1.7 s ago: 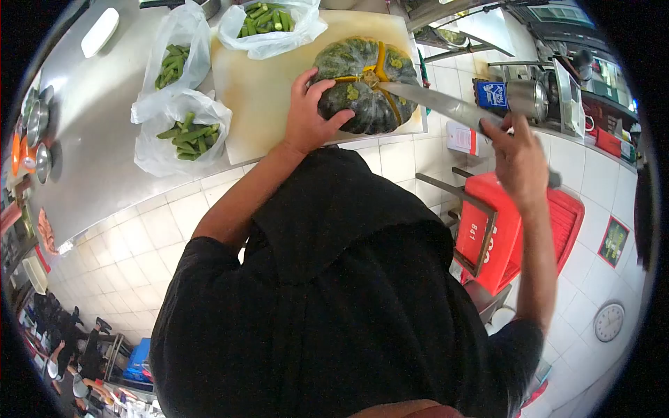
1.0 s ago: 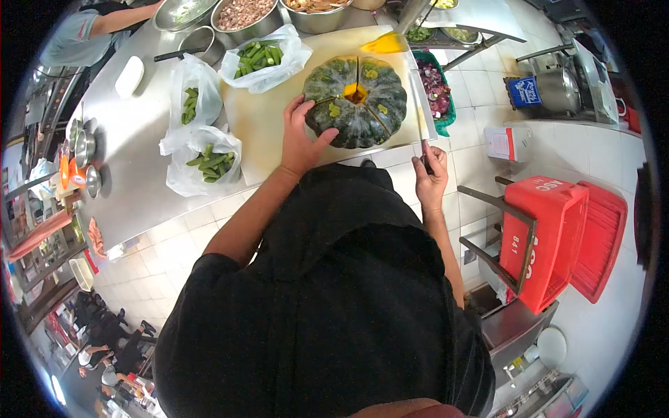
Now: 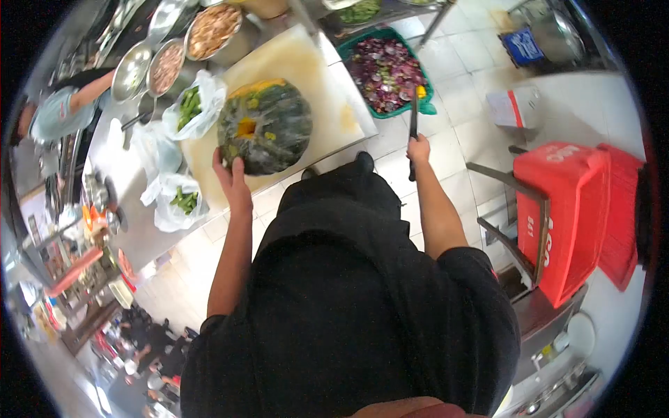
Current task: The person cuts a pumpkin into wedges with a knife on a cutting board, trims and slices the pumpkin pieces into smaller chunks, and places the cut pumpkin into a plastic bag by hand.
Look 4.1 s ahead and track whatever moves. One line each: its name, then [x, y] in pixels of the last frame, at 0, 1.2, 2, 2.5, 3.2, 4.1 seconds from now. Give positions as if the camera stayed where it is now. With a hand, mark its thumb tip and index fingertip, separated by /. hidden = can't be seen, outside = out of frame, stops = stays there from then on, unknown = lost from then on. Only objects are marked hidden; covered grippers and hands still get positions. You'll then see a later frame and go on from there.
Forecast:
large kitchen knife: [414, 123] [297, 178] [315, 161] [307, 153] [326, 147] [330, 142]
green pumpkin (main piece): [264, 126] [255, 132] [245, 126] [257, 120] [270, 118] [264, 112]
left hand: [237, 158]/[220, 148] [239, 147]/[220, 139] [233, 141]/[216, 129] [230, 132]/[211, 123] [240, 119]/[222, 107] [231, 116]/[216, 107]
right hand: [412, 138]/[411, 137] [336, 221]/[312, 189] [333, 188]/[334, 178] [337, 179]/[339, 172] [355, 165]/[354, 159] [359, 160]/[354, 148]

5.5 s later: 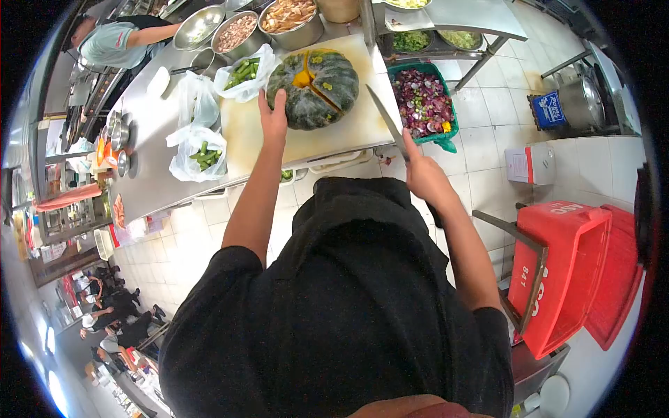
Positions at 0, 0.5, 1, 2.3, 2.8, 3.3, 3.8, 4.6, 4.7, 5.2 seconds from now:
large kitchen knife: [394, 132] [396, 137] [370, 123] [344, 120] [338, 122] [344, 125] [345, 123] [355, 148] [347, 148] [236, 138]
long pumpkin wedge: hidden hidden hidden hidden hidden hidden [298, 129] [292, 133] [290, 134] [197, 150]
left hand: [282, 91]/[261, 92] [271, 75]/[259, 74] [275, 78]/[265, 70] [265, 82]/[265, 78] [268, 83]/[264, 75] [265, 88]/[257, 80] [264, 122]/[269, 123] [258, 139]/[267, 133] [257, 141]/[263, 133] [180, 178]/[190, 161]
right hand: [412, 168]/[409, 131] [420, 181]/[415, 142] [397, 160]/[386, 124] [374, 142]/[359, 122] [357, 139]/[359, 135] [364, 146]/[361, 136] [363, 142]/[363, 135] [374, 169]/[376, 163] [365, 169]/[368, 163] [250, 147]/[253, 140]

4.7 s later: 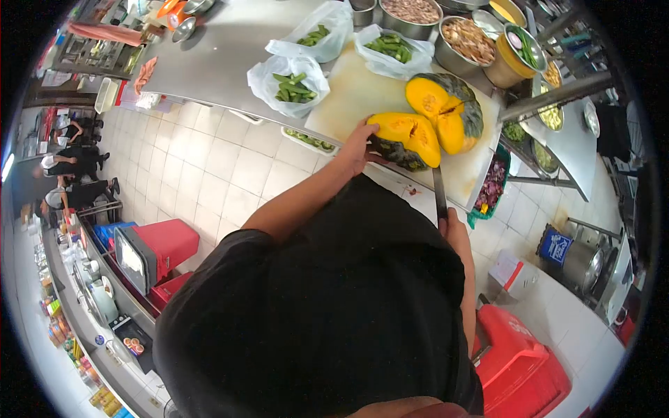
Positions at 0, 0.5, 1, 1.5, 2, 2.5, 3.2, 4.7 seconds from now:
large kitchen knife: [439, 192] [374, 113] [262, 79] [282, 76] [472, 140] [473, 178] [477, 180] [459, 140]
long pumpkin wedge: [403, 141] [311, 83] [224, 81] [239, 67] stops
left hand: [375, 124]/[378, 117] [267, 94]/[287, 85] [198, 96]/[212, 87] [209, 76]/[227, 73] [208, 83]/[217, 85] [216, 100]/[218, 105] [233, 90]/[225, 92] [417, 89]/[411, 75]
right hand: [442, 220]/[446, 217] [385, 137]/[390, 131] [270, 86]/[275, 86] [293, 89]/[298, 89] [460, 157]/[467, 148] [469, 206]/[472, 205] [474, 211]/[477, 210] [456, 178]/[460, 175]

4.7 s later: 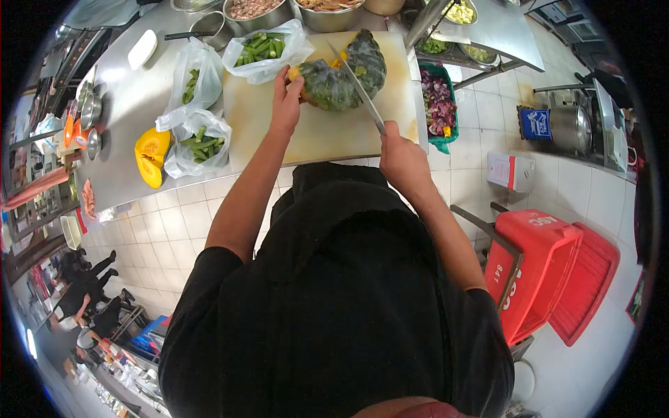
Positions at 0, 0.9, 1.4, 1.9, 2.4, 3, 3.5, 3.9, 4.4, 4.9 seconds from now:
large kitchen knife: [368, 102] [362, 99] [350, 78] [356, 79] [355, 84] [352, 85] [408, 88] [417, 101] [400, 108] [393, 111]
green pumpkin (main piece): [341, 77] [346, 75] [336, 62] [346, 63] [348, 60] [379, 53] stops
angular pumpkin wedge: hidden hidden hidden hidden hidden [320, 81] [325, 90] [323, 89] [274, 105] [126, 115]
left hand: [300, 78]/[289, 66] [304, 72]/[291, 63] [295, 62]/[286, 55] [296, 65]/[286, 56] [296, 68]/[288, 59] [291, 72]/[284, 63] [299, 71]/[277, 70] [311, 76]/[279, 69] [243, 99]/[233, 94] [110, 122]/[106, 130]
right hand: [386, 142]/[390, 136] [380, 131]/[381, 127] [366, 113]/[368, 105] [367, 111]/[370, 105] [369, 115]/[370, 109] [368, 115]/[369, 108] [408, 122]/[416, 117] [417, 129]/[423, 127] [399, 128]/[403, 129] [390, 129]/[395, 130]

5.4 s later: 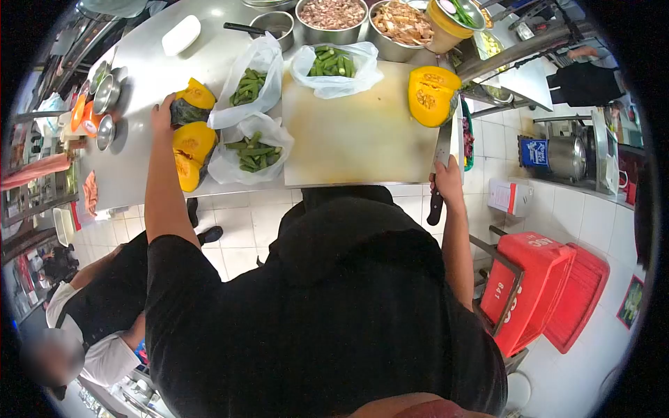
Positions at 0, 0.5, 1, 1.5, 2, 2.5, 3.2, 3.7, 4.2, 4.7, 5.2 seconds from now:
large kitchen knife: [442, 148] [472, 152] [381, 144] [384, 144] [384, 144] [384, 144] [384, 144] [385, 145] [410, 165] [478, 177] [479, 173]
white plastic bag of okra: [336, 68] [336, 68] [336, 68] [339, 67] [316, 53] [327, 61] [319, 67] [324, 64] stops
left hand: [173, 93]/[166, 101] [171, 96]/[154, 98] [199, 83]/[182, 72] [318, 63]/[301, 45] [261, 44]/[266, 42] [279, 60]/[275, 47] [268, 59]/[265, 50] [276, 76]/[252, 64] [356, 99]/[350, 78] [433, 122]/[411, 79] [451, 110]/[420, 70]
right hand: [438, 162]/[439, 162] [453, 175]/[456, 178] [399, 168]/[410, 156] [358, 51]/[377, 55] [355, 14]/[358, 16] [375, 27]/[378, 13] [332, 47]/[327, 34] [408, 172]/[415, 154] [420, 202]/[425, 189] [474, 209]/[478, 202] [485, 205]/[484, 198]

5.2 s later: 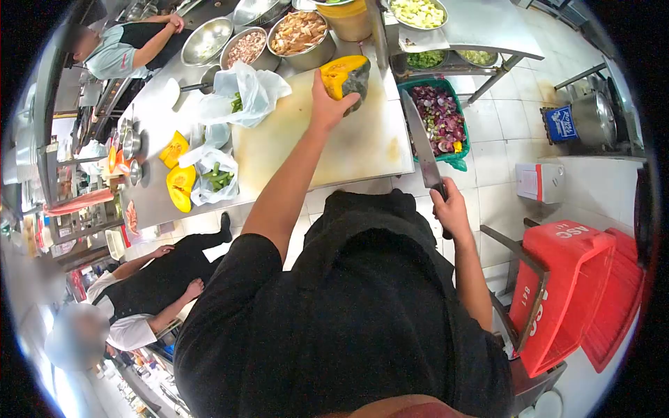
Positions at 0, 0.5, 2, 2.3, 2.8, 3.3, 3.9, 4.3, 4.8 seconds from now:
large kitchen knife: [424, 155] [393, 115] [402, 127] [390, 142] [342, 128] [307, 128] [314, 127] [325, 106] [319, 118]
green pumpkin (main piece): [346, 83] [344, 84] [287, 145] [307, 130] [308, 124] [305, 125] [313, 124] [322, 120] [320, 119]
left hand: [357, 95]/[317, 70] [330, 83]/[307, 72] [276, 155]/[257, 134] [302, 149]/[279, 119] [297, 139]/[286, 115] [296, 140]/[284, 120] [307, 138]/[295, 117] [309, 130]/[305, 113] [309, 127]/[305, 113]
right hand: [432, 192]/[435, 183] [399, 141]/[403, 130] [400, 157]/[406, 149] [393, 168]/[402, 166] [352, 160]/[359, 151] [327, 159]/[327, 148] [336, 159]/[336, 150] [335, 136]/[342, 126] [335, 147]/[340, 138]

